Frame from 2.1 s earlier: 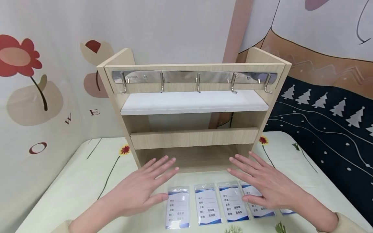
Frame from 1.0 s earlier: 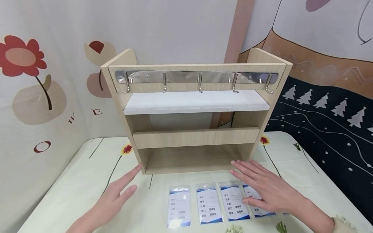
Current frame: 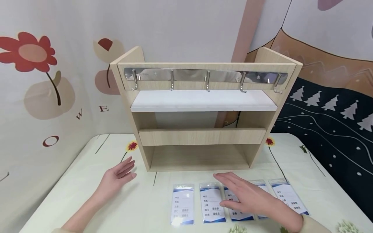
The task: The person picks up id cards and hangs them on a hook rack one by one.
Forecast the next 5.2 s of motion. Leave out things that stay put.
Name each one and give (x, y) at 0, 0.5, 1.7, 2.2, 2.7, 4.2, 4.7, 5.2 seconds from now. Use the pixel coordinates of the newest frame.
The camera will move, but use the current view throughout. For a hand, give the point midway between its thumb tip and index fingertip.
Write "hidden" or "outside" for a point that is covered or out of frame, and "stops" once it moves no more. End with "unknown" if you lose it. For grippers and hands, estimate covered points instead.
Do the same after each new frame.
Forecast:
left hand: (128, 166) (133, 165) (142, 163) stops
right hand: (212, 190) (207, 190) (186, 188) (184, 185) (183, 189) stops

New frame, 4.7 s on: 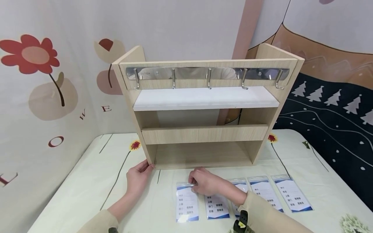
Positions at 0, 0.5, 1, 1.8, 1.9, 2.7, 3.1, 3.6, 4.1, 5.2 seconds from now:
blue and white ID card in clear sleeve: (187, 202) (187, 202) (188, 203) (186, 198) (186, 197) (187, 187) (185, 176) (182, 169) (178, 159) (179, 135)
right hand: (186, 189) (186, 188) (185, 186) (182, 182) (183, 181) (186, 172) (185, 164) (182, 158) (178, 149) (179, 123)

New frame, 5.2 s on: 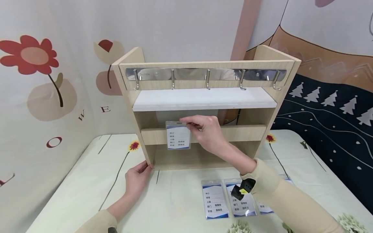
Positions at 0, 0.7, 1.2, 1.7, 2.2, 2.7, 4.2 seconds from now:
blue and white ID card in clear sleeve: (178, 135) (175, 125) (167, 119) (161, 116) (154, 117) (148, 112) (135, 105)
right hand: (178, 123) (175, 112) (168, 105) (161, 101) (154, 101) (149, 97) (136, 92)

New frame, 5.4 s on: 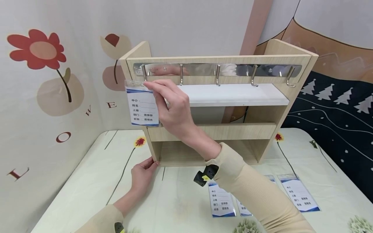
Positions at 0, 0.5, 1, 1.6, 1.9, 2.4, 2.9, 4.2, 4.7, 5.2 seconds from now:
right hand: (143, 86) (146, 87) (153, 89) (182, 117) (191, 132) (202, 147) (208, 159) (215, 179) stops

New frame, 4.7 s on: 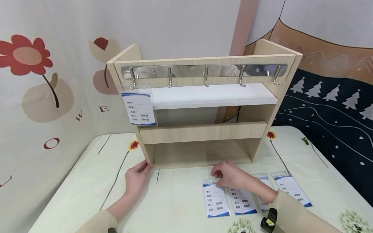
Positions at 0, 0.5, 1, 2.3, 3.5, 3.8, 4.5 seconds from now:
blue and white ID card in clear sleeve: (216, 198) (217, 198) (216, 198) (210, 185) (198, 163) (196, 158) (193, 148)
right hand: (209, 183) (209, 183) (208, 182) (205, 170) (192, 151) (190, 147) (186, 136)

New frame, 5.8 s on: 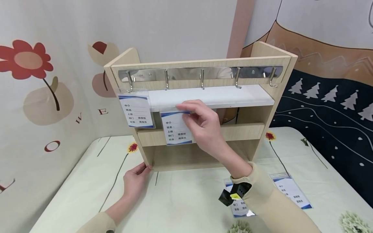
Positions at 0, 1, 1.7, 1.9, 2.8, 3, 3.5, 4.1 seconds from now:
blue and white ID card in clear sleeve: (177, 126) (166, 113) (166, 109) (167, 110) (168, 111) (167, 109) (168, 108) (169, 105)
right hand: (175, 112) (168, 99) (166, 93) (166, 93) (167, 93) (168, 93) (170, 94) (188, 111)

